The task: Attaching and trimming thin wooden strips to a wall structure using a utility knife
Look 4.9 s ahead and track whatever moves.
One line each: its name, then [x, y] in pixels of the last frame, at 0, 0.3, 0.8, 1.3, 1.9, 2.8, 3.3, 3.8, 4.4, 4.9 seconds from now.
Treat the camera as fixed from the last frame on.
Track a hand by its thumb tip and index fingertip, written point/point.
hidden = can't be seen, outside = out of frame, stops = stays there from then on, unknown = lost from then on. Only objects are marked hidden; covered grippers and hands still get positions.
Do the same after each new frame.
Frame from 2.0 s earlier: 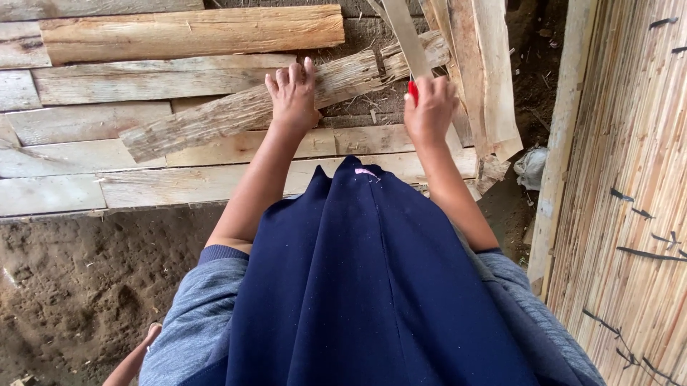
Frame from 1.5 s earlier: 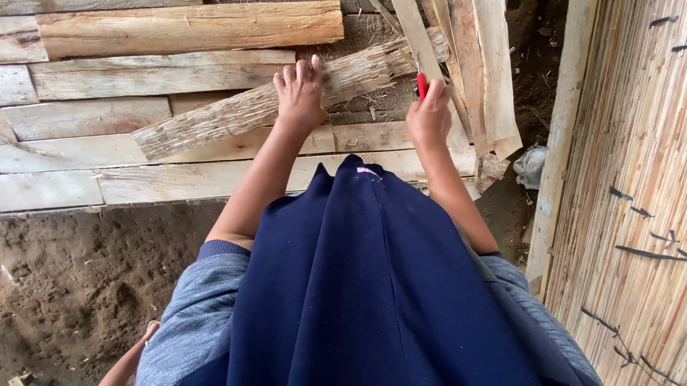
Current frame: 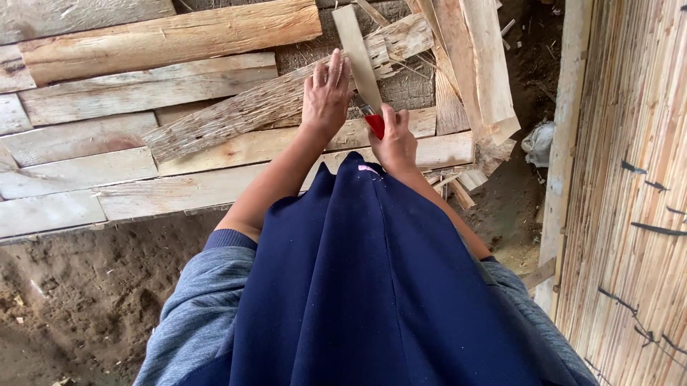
rough weathered wooden strip: [288, 92] [292, 93] [288, 97] [288, 98] [288, 98] [282, 101] [277, 105] [274, 103] stops
flat pale straightedge slat: [364, 77] [360, 81] [359, 89] [359, 88] [359, 88] [357, 92] [355, 91] stops
red utility knife: [374, 122] [370, 127] [367, 133] [366, 133] [366, 131] [376, 81] [362, 71] [365, 94] [372, 95] [362, 71]
left hand: [350, 91]/[344, 59] [341, 93]/[339, 55] [330, 103]/[333, 53] [345, 98]/[343, 61] [346, 96]/[346, 61] [355, 102]/[344, 59] [351, 103]/[342, 57] [350, 106]/[341, 57] [349, 104]/[336, 52] [347, 92]/[339, 54]
right hand: [371, 131]/[383, 104] [366, 134]/[380, 108] [365, 141]/[377, 116] [364, 141]/[376, 116] [365, 140]/[376, 116] [370, 87]/[380, 75] [357, 79]/[368, 70] [350, 103]/[371, 99] [367, 108]/[374, 79] [351, 81]/[359, 46]

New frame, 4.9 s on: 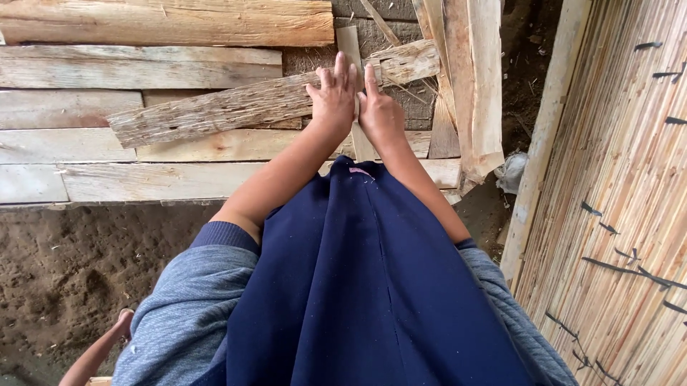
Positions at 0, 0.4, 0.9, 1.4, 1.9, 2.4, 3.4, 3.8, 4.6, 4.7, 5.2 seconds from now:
rough weathered wooden strip: [274, 99] [275, 97] [277, 96] [278, 99] [278, 102] [278, 100] [281, 102] [281, 99] [278, 102] [272, 105] [244, 109]
red utility knife: [371, 86] [372, 102] [376, 126] [376, 84] [375, 112] [377, 92] [379, 94] [378, 95] [390, 113] [385, 108] [392, 129]
left hand: [352, 103]/[351, 64] [355, 116]/[352, 64] [356, 119]/[353, 61] [354, 115]/[354, 65] [358, 121]/[353, 66] [355, 119]/[353, 66] [355, 119]/[355, 69] [353, 112]/[354, 68] [360, 123]/[354, 68] stops
right hand: [359, 93]/[374, 62] [364, 114]/[377, 81] [367, 137]/[380, 108] [366, 92]/[379, 61] [366, 120]/[378, 90] [367, 101]/[379, 71] [370, 102]/[380, 73] [369, 108]/[378, 77] [378, 122]/[394, 92] [368, 120]/[385, 90] [379, 132]/[396, 108]

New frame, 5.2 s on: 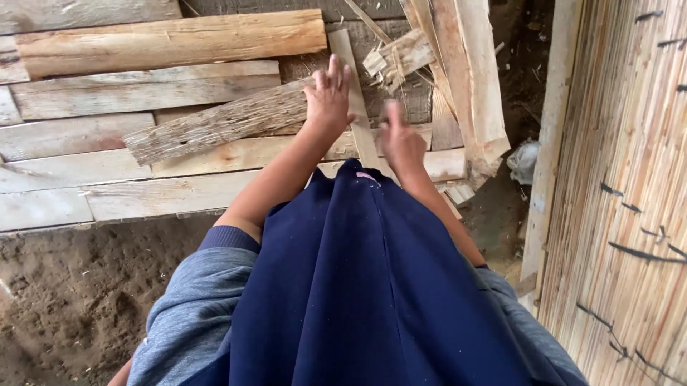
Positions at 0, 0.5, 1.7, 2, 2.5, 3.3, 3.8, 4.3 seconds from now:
rough weathered wooden strip: [243, 116] [243, 111] [329, 35] [341, 48] [353, 44] [314, 86] [283, 98] [286, 102]
flat pale straightedge slat: [356, 103] [374, 83] [418, 64] [417, 75] [418, 72] [422, 22] [418, 74] [402, 82]
red utility knife: [389, 120] [387, 104] [397, 111] [421, 94] [422, 91] [416, 98] [430, 86] [409, 109]
left hand: [356, 116]/[346, 64] [322, 99]/[329, 58] [324, 49]/[307, 12] [322, 67]/[329, 36] [319, 69]/[334, 48] [345, 103]/[344, 48] [323, 76]/[326, 79] [306, 85]/[318, 67]
right hand: [375, 125]/[390, 100] [373, 112]/[395, 110] [384, 108]/[386, 95] [409, 106]/[420, 97] [410, 102]/[425, 89] [413, 77]/[415, 79] [413, 98]/[431, 82] [398, 114]/[412, 98]

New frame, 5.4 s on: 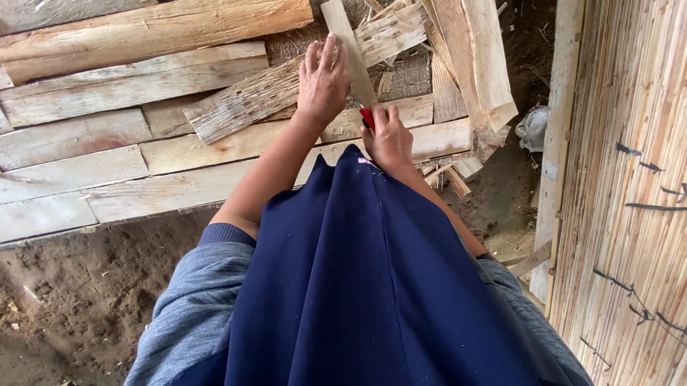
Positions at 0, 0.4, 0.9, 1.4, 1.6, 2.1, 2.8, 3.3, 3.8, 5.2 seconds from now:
red utility knife: [366, 116] [365, 118] [363, 121] [367, 123] [381, 99] [361, 55] [363, 81] [373, 101] [362, 63] [412, 87]
left hand: [347, 78]/[342, 46] [349, 82]/[343, 46] [350, 86]/[342, 48] [351, 86]/[344, 48] [355, 93]/[345, 47] [351, 97]/[347, 46] stops
right hand: [362, 125]/[375, 100] [366, 128]/[374, 101] [358, 125]/[372, 107] [365, 127]/[375, 107] [375, 108]/[384, 91] [361, 75]/[368, 38] [361, 100]/[373, 67] [374, 119]/[382, 86] [361, 80]/[363, 43] [401, 96]/[412, 75]

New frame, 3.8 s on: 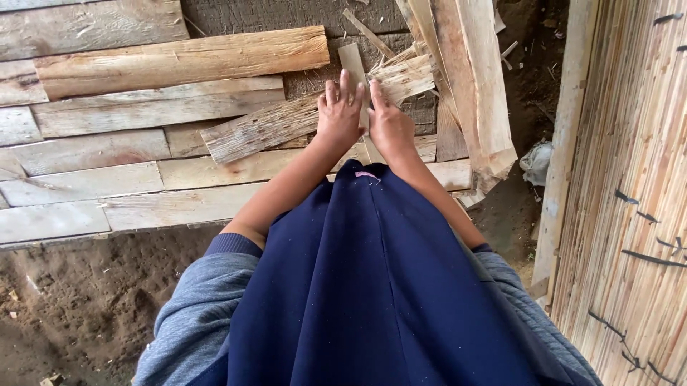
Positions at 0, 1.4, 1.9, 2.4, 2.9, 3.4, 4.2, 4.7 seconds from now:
red utility knife: [375, 96] [422, 122] [425, 83] [464, 75] [382, 113] [382, 119] stops
right hand: [373, 112]/[377, 79] [410, 130]/[422, 111] [408, 84]/[413, 86] [440, 81]/[457, 68] [377, 128]/[396, 117] [372, 132]/[397, 116] [377, 133]/[388, 132] [368, 132]/[394, 121]

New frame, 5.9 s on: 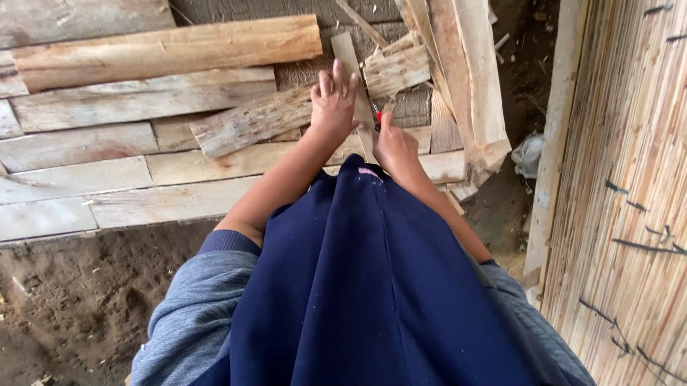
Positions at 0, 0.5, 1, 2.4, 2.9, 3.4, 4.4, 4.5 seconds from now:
rough weathered wooden strip: [308, 104] [291, 108] [286, 113] [277, 107] [278, 101] [298, 21] [282, 32] [280, 39]
flat pale straightedge slat: [362, 104] [360, 102] [357, 105] [388, 80] [396, 89] [377, 102] stops
red utility knife: [379, 117] [387, 105] [370, 89] [414, 102] [413, 120] stops
left hand: [359, 125]/[352, 74] [361, 126]/[354, 75] [357, 125]/[354, 77] [313, 106]/[325, 61] [326, 110]/[336, 68] [330, 72]/[327, 70] [268, 15]/outside [270, 15]/outside
right hand: [371, 131]/[388, 119] [370, 122]/[395, 114] [366, 102]/[378, 94] [385, 107]/[399, 84] [370, 91]/[378, 63] [397, 37]/[406, 19] [360, 18]/outside [345, 33]/outside

